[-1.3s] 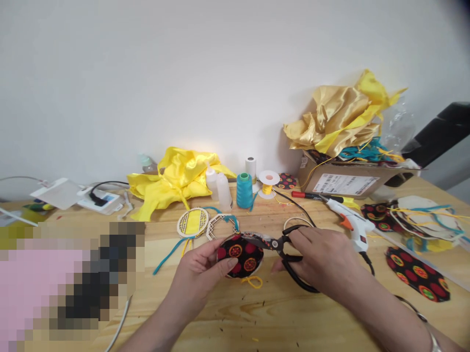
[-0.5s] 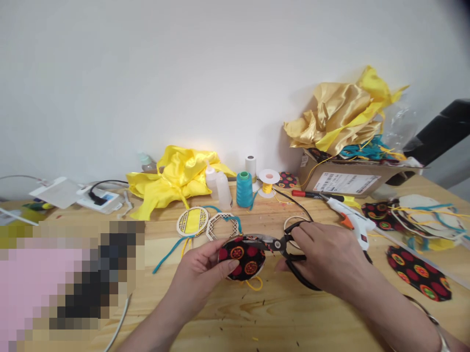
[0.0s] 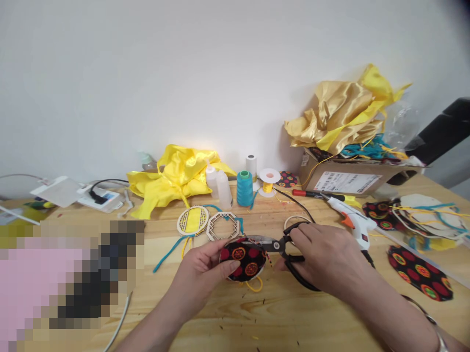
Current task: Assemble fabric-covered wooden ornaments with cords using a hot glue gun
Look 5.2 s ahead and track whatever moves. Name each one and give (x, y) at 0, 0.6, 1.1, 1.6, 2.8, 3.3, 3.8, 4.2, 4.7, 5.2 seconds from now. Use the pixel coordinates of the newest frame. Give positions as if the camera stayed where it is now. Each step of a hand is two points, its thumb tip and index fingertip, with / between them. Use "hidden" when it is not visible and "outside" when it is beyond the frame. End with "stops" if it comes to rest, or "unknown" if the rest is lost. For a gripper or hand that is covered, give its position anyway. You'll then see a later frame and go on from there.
round black patterned fabric ornament with yellow cord: (243, 259) (243, 259) (242, 259) (238, 253) (228, 239) (227, 238) (222, 234) (217, 233) (217, 233) (239, 253)
black scissors: (284, 248) (285, 248) (285, 248) (289, 249) (337, 317) (373, 297) (410, 277) stops
left hand: (241, 263)/(245, 240) (242, 261)/(246, 241) (244, 261)/(246, 241) (240, 254)/(241, 236) (227, 241)/(226, 228) (227, 242)/(224, 223) (221, 238)/(220, 227) (216, 235)/(215, 225) (216, 235)/(216, 225) (238, 253)/(239, 236)
right hand: (281, 251)/(295, 246) (279, 251)/(297, 249) (281, 252)/(298, 247) (285, 253)/(303, 256) (358, 341)/(353, 337) unknown

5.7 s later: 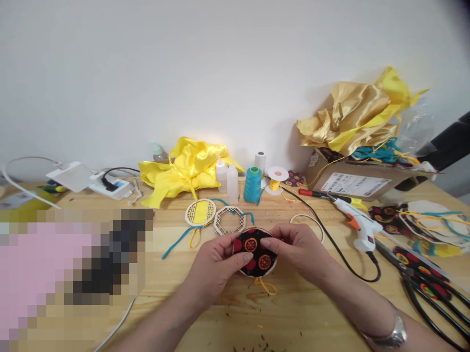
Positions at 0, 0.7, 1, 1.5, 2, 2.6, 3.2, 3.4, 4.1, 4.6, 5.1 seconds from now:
round black patterned fabric ornament with yellow cord: (255, 252) (261, 243) (262, 242) (262, 244) (264, 251) (267, 260) stops
left hand: (255, 254)/(257, 234) (245, 242)/(251, 234) (245, 240)/(247, 233) (247, 241)/(245, 233) (251, 249)/(247, 241) (255, 258)/(250, 250) (255, 260)/(252, 255) (255, 260)/(252, 255) (250, 253)/(248, 248) (258, 266)/(257, 228) (257, 266)/(259, 233)
right hand: (261, 241)/(262, 247) (266, 232)/(269, 241) (267, 230)/(270, 239) (265, 232)/(265, 241) (273, 232)/(277, 247) (277, 241)/(281, 255) (279, 242)/(279, 255) (278, 241)/(278, 253) (281, 228)/(280, 241) (283, 255)/(274, 241) (281, 258)/(276, 251)

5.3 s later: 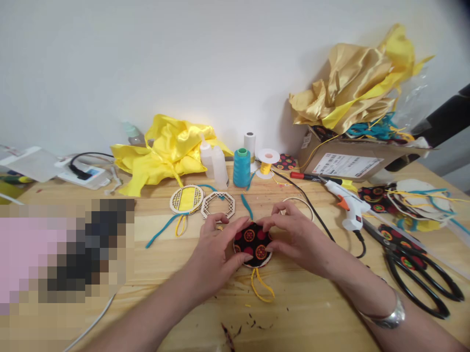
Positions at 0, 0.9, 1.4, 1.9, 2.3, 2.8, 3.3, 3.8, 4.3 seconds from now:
white hot glue gun: (350, 201) (350, 201) (350, 201) (350, 201) (350, 201) (351, 198) (420, 165) (328, 186) (303, 209)
left hand: (245, 251)/(246, 219) (248, 254)/(247, 219) (248, 257)/(247, 219) (237, 238)/(237, 213) (223, 228)/(226, 236) (223, 232)/(222, 251) (225, 234)/(229, 245) (233, 235)/(234, 236) (246, 271)/(240, 217)
right hand: (269, 242)/(264, 236) (265, 246)/(258, 239) (265, 251)/(258, 242) (270, 236)/(267, 240) (352, 204)/(358, 217) (345, 206)/(359, 232) (389, 196)/(378, 200) (309, 216)/(309, 206) (292, 222)/(296, 223)

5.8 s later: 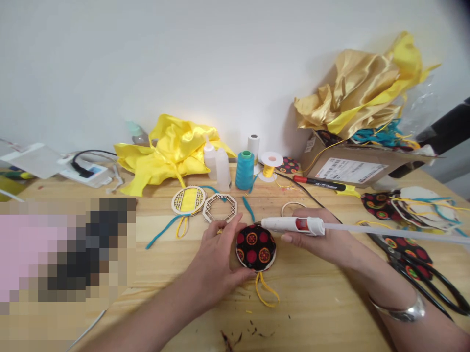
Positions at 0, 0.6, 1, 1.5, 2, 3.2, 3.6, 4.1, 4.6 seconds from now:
white hot glue gun: (294, 225) (295, 251) (291, 264) (291, 267) (295, 262) (371, 191) (335, 209) (315, 217) (299, 228)
left hand: (251, 267)/(243, 214) (234, 237)/(240, 233) (235, 238)/(241, 233) (235, 238)/(242, 234) (229, 233)/(235, 230) (205, 220)/(208, 222) (217, 227)/(219, 229) (218, 223)/(220, 226) (254, 269)/(255, 257)
right hand: (282, 235)/(297, 238) (284, 251)/(294, 244) (289, 255)/(291, 251) (290, 257)/(287, 254) (287, 256)/(291, 250) (358, 194)/(340, 194) (322, 217)/(313, 208) (301, 230)/(296, 224) (287, 240)/(298, 240)

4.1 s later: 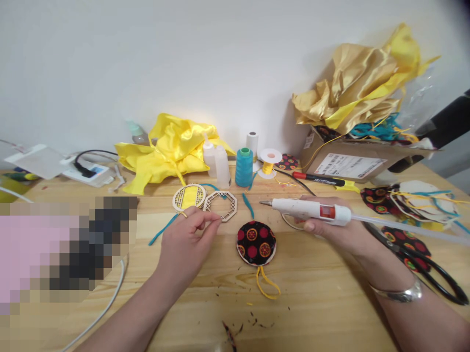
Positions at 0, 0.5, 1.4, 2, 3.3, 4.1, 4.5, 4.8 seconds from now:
white hot glue gun: (311, 210) (296, 221) (291, 224) (292, 226) (291, 226) (290, 228) (293, 228) (298, 225)
left hand: (218, 220)/(220, 222) (254, 263)/(255, 252) (254, 261)/(258, 249) stops
right hand: (299, 224)/(295, 219) (285, 234)/(296, 234) (278, 237)/(302, 238) (279, 238)/(301, 238) (278, 238)/(301, 237) (277, 241)/(299, 237) (280, 240)/(301, 238) (285, 235)/(305, 233)

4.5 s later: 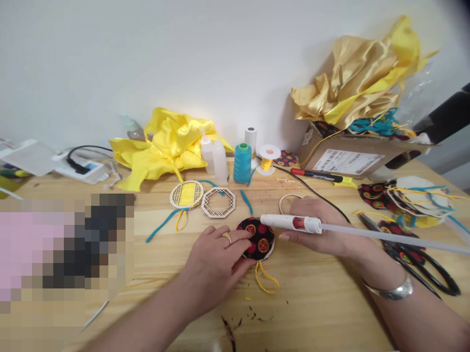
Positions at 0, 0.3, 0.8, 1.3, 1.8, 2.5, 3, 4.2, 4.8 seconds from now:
white hot glue gun: (292, 223) (296, 220) (318, 220) (314, 223) (319, 220) (292, 218) (277, 235) stops
left hand: (252, 256)/(254, 247) (252, 255)/(254, 246) (252, 255)/(254, 247) (252, 255)/(254, 246) (251, 255)/(253, 247) (253, 270)/(255, 255) (255, 272)/(252, 260) (255, 273)/(249, 267) (255, 272)/(250, 267)
right hand: (279, 236)/(300, 233) (283, 231)/(303, 229) (310, 236)/(331, 231) (305, 243)/(323, 238) (310, 237)/(326, 233) (280, 234)/(293, 232) (262, 255)/(282, 247) (260, 250)/(278, 246) (260, 250)/(284, 245)

